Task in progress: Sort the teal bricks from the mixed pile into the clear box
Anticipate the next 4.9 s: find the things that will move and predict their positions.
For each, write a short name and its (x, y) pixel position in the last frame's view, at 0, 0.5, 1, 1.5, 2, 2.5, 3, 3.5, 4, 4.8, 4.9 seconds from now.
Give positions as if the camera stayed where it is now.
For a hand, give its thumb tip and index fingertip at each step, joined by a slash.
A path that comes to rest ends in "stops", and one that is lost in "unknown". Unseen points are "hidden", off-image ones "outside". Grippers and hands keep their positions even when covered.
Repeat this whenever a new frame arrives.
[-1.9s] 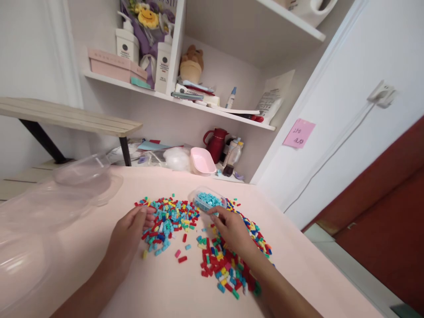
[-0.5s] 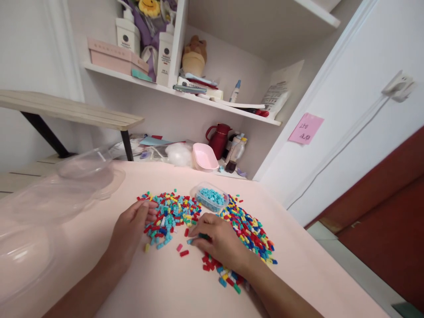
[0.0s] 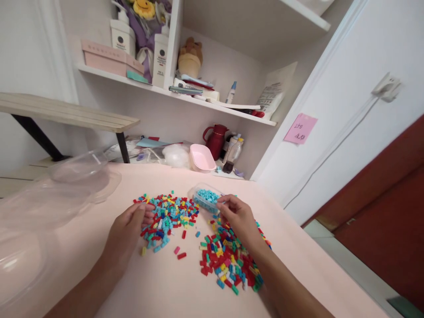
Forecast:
left hand: (148, 205)/(152, 211) (150, 205)/(152, 211) (150, 205)/(153, 212) (151, 205)/(153, 211) (153, 204)/(154, 211) (152, 206)/(154, 212) (152, 205)/(154, 211) (153, 204)/(152, 210) (158, 207)/(165, 207) (165, 218)/(142, 252) (175, 233)/(151, 263)
right hand: (217, 204)/(217, 205) (220, 204)/(214, 203) (214, 214)/(205, 210) (210, 217)/(205, 216) (218, 208)/(210, 206) (169, 305)/(155, 258) (195, 236)/(184, 232) (179, 277)/(166, 243) (163, 309)/(151, 256) (197, 231)/(186, 222) (194, 238)/(182, 230)

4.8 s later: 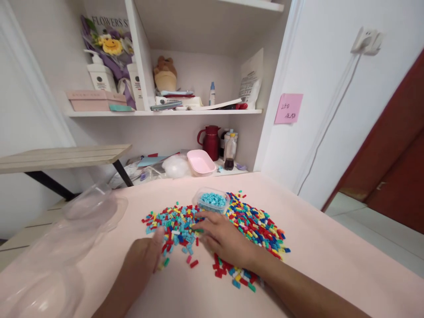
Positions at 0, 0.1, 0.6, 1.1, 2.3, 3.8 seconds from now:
small teal brick: hidden hidden hidden (200, 253) hidden (212, 217)
left hand: (168, 233)/(153, 270) (181, 246)/(163, 280) (189, 251)/(191, 263) (194, 256)/(191, 275) (186, 250)/(192, 244) (187, 259)/(196, 257)
right hand: (205, 238)/(193, 232) (202, 246)/(190, 241) (214, 239)/(205, 247) (220, 241)/(209, 256) (209, 234)/(196, 232) (215, 215)/(214, 217)

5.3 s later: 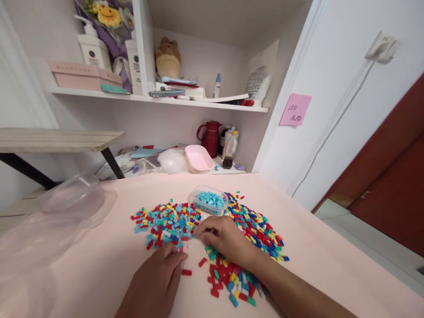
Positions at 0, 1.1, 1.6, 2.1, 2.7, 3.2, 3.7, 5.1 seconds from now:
left hand: (180, 261)/(190, 260) (180, 271)/(189, 263) (177, 268)/(184, 273) (182, 272)/(190, 267) (183, 274)/(191, 264) (168, 263)/(177, 257) (163, 268)/(171, 261) (170, 273)/(186, 261)
right hand: (204, 235)/(195, 239) (222, 200)/(218, 198) (199, 243)/(186, 243) (200, 244)/(192, 244) (221, 202)/(217, 203) (222, 203)/(216, 199) (196, 250)/(185, 248) (198, 252)/(189, 252)

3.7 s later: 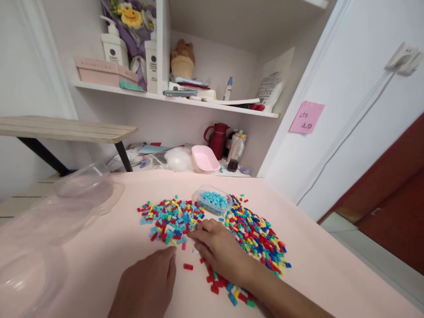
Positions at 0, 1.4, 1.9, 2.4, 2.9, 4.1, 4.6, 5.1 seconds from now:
small teal brick: hidden (194, 250) (211, 213) hidden hidden hidden hidden hidden
left hand: (167, 258)/(173, 253) (172, 265)/(188, 255) unknown
right hand: (198, 246)/(188, 243) (201, 248)/(192, 246) (214, 214)/(213, 216) (227, 198)/(223, 197) (194, 257)/(180, 254) (223, 211)/(213, 202) (204, 235)/(195, 241) (203, 253)/(194, 246)

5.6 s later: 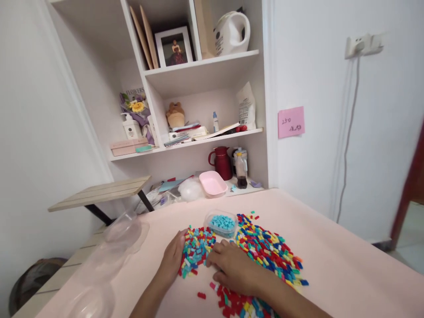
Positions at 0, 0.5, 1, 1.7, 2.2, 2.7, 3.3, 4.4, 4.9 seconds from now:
left hand: (182, 237)/(187, 231) (169, 236)/(174, 228) (180, 245)/(184, 235) (182, 244)/(186, 237) stops
right hand: (216, 279)/(208, 270) (224, 250)/(215, 253) (214, 257)/(212, 253) (223, 260)/(217, 266) (220, 264)/(210, 266) (217, 269)/(211, 274) (229, 226)/(226, 226) (253, 249)/(248, 248) (237, 214)/(235, 211)

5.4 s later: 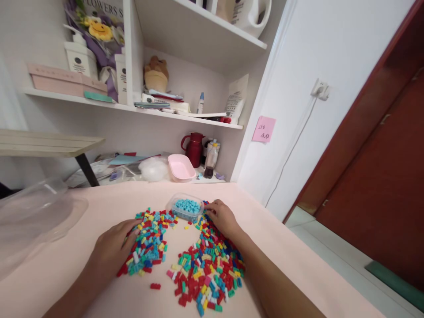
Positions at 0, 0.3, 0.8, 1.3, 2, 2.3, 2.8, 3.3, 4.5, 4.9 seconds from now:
left hand: (136, 229)/(142, 224) (137, 229)/(142, 223) (136, 229)/(141, 224) (135, 228)/(140, 224) (138, 231)/(144, 224) (138, 231)/(145, 224) (138, 231)/(145, 224) (139, 231)/(146, 224) (123, 220)/(132, 219) (110, 219)/(125, 216)
right hand: (209, 213)/(203, 210) (206, 216)/(200, 216) (211, 206)/(209, 208) (210, 201)/(203, 196) (171, 259)/(161, 263) (166, 265)/(159, 259) (173, 248)/(168, 256) (165, 258)/(159, 258) (197, 212)/(196, 216) (199, 193)/(197, 198)

